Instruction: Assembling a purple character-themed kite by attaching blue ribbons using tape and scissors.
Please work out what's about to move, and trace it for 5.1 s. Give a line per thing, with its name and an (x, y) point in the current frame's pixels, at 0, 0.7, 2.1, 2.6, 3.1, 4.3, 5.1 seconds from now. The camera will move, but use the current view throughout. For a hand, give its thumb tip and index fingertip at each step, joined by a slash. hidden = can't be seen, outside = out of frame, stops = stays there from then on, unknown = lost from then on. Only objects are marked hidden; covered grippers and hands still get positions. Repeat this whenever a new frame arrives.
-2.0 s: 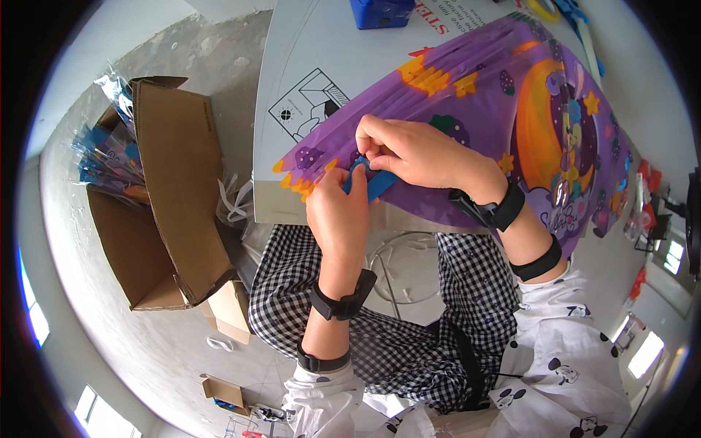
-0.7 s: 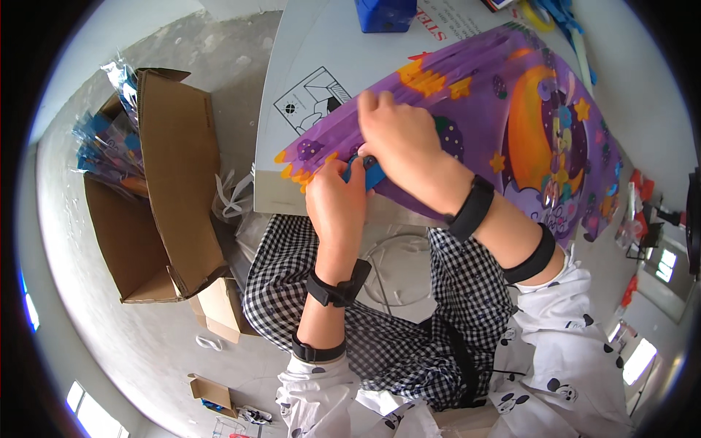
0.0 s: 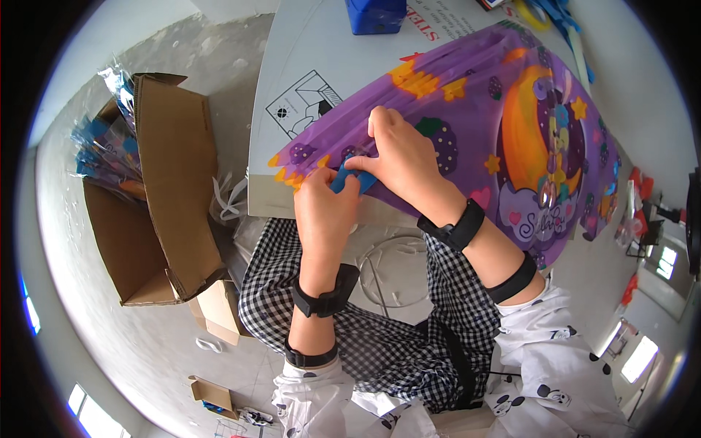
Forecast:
purple character-printed kite: (473, 131) (475, 128) (477, 132) (477, 132) (477, 132) (469, 148) (462, 171)
long blue ribbon: (353, 178) (333, 196) (306, 213) (348, 289) (260, 279) (309, 210) (367, 219)
left hand: (350, 177)/(342, 185) (311, 234)/(316, 211) (262, 211)/(258, 205) (348, 292)/(353, 304) (236, 285)/(254, 264) (270, 165)/(286, 165) (369, 231)/(374, 220)
right hand: (357, 161)/(380, 128) (369, 145)/(381, 135) (346, 204)/(348, 198) (401, 312)/(388, 316) (356, 246)/(342, 232) (362, 150)/(360, 144) (373, 186)/(366, 186)

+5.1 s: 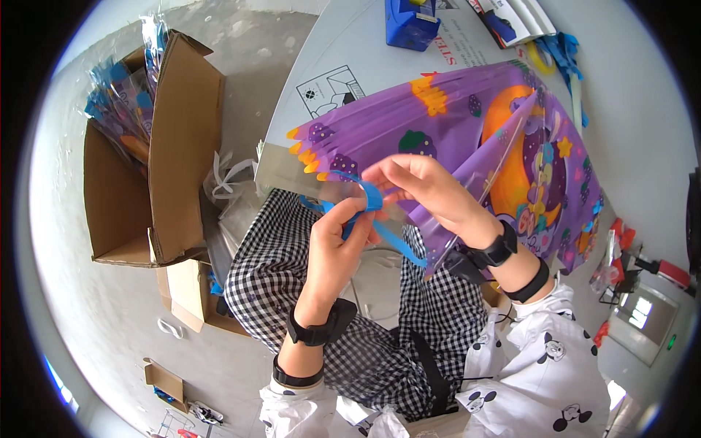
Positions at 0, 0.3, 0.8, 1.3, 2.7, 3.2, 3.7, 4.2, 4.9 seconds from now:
long blue ribbon: (370, 201) (370, 208) (388, 217) (372, 209) (360, 206) stops
left hand: (370, 214)/(376, 206) (362, 222)/(375, 212) (388, 240)/(392, 232) (369, 207)/(378, 211) (353, 193)/(349, 199) (359, 193)/(356, 199) (361, 194)/(358, 200) (360, 193)/(355, 200) (356, 193)/(352, 199)
right hand: (384, 170)/(375, 173) (385, 160)/(381, 161) (384, 191)/(379, 183) (381, 190)/(379, 190) (423, 7)/(426, 16) (433, 6)/(437, 11) (426, 26)/(426, 33) (434, 22)/(428, 26) (419, 27)/(419, 30)

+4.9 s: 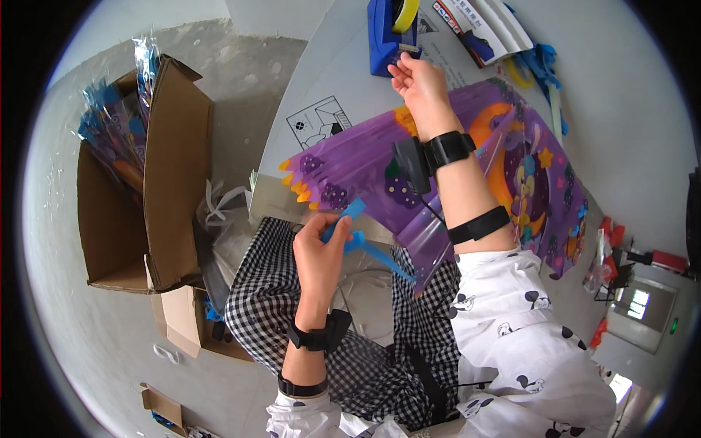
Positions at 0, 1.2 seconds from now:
long blue ribbon: (353, 235) (332, 210)
left hand: (346, 219)/(342, 225) (326, 204)/(328, 217)
right hand: (400, 55)/(400, 57) (342, 187)/(333, 146)

